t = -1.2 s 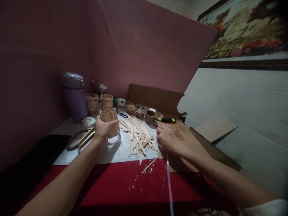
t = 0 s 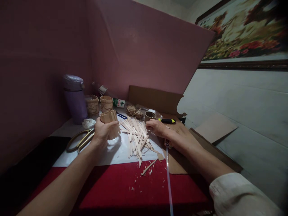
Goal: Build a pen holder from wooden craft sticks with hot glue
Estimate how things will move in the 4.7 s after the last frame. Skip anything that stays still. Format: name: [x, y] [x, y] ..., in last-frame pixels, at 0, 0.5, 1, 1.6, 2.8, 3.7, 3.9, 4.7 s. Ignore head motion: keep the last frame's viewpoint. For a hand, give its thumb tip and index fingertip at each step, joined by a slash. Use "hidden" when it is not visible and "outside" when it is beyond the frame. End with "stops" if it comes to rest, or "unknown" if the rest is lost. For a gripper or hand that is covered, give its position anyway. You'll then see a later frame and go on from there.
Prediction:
wooden craft stick: hidden hidden hidden hidden [141, 126] [146, 134] [149, 136] [146, 139]
left hand: [120, 121]/[109, 116] [120, 121]/[109, 116] [119, 121]/[108, 117] [116, 120]/[103, 116] [123, 121]/[111, 115] [117, 121]/[113, 108] unknown
right hand: [150, 128]/[148, 131] [143, 125]/[144, 127] [142, 122]/[139, 123] [117, 126]/[119, 128] [141, 120]/[141, 114] [146, 126]/[146, 124] [150, 126]/[149, 123] [148, 129]/[147, 127]

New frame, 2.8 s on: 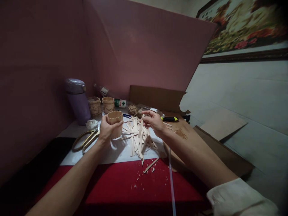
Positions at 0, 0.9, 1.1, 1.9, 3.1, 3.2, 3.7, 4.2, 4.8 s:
gold-handled scissors: [91, 136] [91, 136] [91, 136] [91, 136] [91, 136] [91, 136] [91, 136] [91, 136] [97, 134]
wooden craft stick: [142, 125] [147, 133] [151, 134] [147, 138] [145, 144] [146, 142] [144, 137] [97, 103] hidden
left hand: [124, 121]/[113, 116] [118, 121]/[114, 109] unknown
right hand: [142, 119]/[142, 114] [147, 125]/[147, 122] [151, 124]/[150, 122] [149, 128]/[148, 126] unknown

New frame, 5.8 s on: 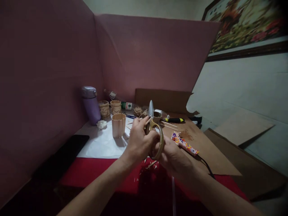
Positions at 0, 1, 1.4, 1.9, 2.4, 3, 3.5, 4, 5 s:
gold-handled scissors: [152, 125] [158, 124] [156, 127] [161, 126] [163, 126] [170, 124] [161, 128] [153, 131] [155, 133]
wooden craft stick: hidden [132, 111] [138, 125] [137, 134] [135, 127] [137, 124] [142, 131] stops
left hand: [154, 128]/[156, 125] [138, 113]/[138, 118] [140, 127]/[139, 136] [138, 133]/[135, 141] [138, 128]/[136, 136] [139, 125]/[138, 133] [144, 129]/[144, 131] [146, 129]/[143, 133] [144, 133]/[140, 133]
right hand: [149, 142]/[146, 134] [158, 124]/[154, 127] [150, 133]/[154, 128] [154, 130]/[157, 127] [156, 129]/[159, 128] [162, 125]/[165, 124] [153, 132]/[156, 129] [145, 139]/[150, 132] [158, 129]/[150, 133]

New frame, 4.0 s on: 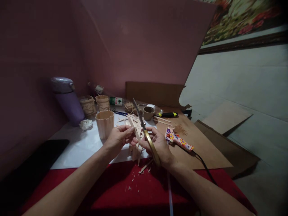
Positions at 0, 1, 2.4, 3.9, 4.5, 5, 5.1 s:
gold-handled scissors: [145, 131] [148, 132] [201, 112] [163, 121] [153, 127] [150, 133] [150, 133]
wooden craft stick: [133, 129] [132, 130] hidden [151, 127] [145, 136] [135, 101] [132, 101]
left hand: [138, 129]/[135, 133] [135, 133]/[131, 133] [151, 122]/[151, 124] [155, 133]/[151, 138] [148, 134]/[144, 138] [136, 99]/[134, 101] [134, 100]/[131, 102]
right hand: [137, 140]/[142, 131] [151, 128]/[142, 132] [196, 109]/[191, 112] [154, 124]/[157, 121] [144, 136]/[149, 127] [155, 133]/[144, 136] [154, 134]/[143, 136]

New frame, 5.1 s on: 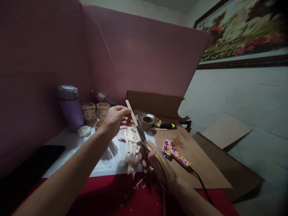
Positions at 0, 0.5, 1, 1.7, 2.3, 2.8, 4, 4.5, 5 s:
left hand: [133, 111]/[131, 113] [130, 113]/[125, 115] [130, 114]/[125, 116] [131, 114]/[126, 117] [132, 114]/[127, 117] [133, 116]/[128, 118] [132, 115]/[127, 117] [134, 116]/[128, 118] [135, 116]/[128, 119]
right hand: [150, 149]/[140, 148] [146, 154]/[136, 148] [145, 154]/[136, 148] [147, 154]/[136, 148] [145, 154]/[136, 148] [144, 155]/[136, 150] stops

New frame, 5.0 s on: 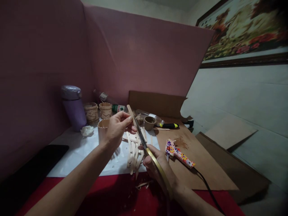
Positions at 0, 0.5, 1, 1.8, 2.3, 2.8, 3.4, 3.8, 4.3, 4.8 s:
gold-handled scissors: [147, 149] [146, 149] [146, 149] [145, 150] [146, 149] [147, 148] [161, 139] [167, 138] [164, 138] [150, 146]
wooden craft stick: [132, 116] [132, 118] [131, 116] [131, 118] [134, 119] [133, 119] [145, 128] [150, 137] [150, 135] [131, 116]
left hand: [138, 116]/[131, 119] [138, 116]/[131, 120] [137, 115]/[130, 119] [136, 117]/[130, 120] [137, 120]/[133, 122] [138, 125]/[135, 130] [137, 129]/[139, 133] [141, 136]/[145, 138] [154, 137]/[149, 142] [136, 118]/[132, 121]
right hand: [146, 156]/[138, 151] [145, 155]/[138, 152] [147, 155]/[136, 151] [142, 158]/[138, 154] [139, 156]/[139, 153] [147, 150]/[138, 151] [163, 135]/[151, 136] [155, 139]/[155, 134] [150, 143]/[156, 135] [153, 146]/[142, 147]

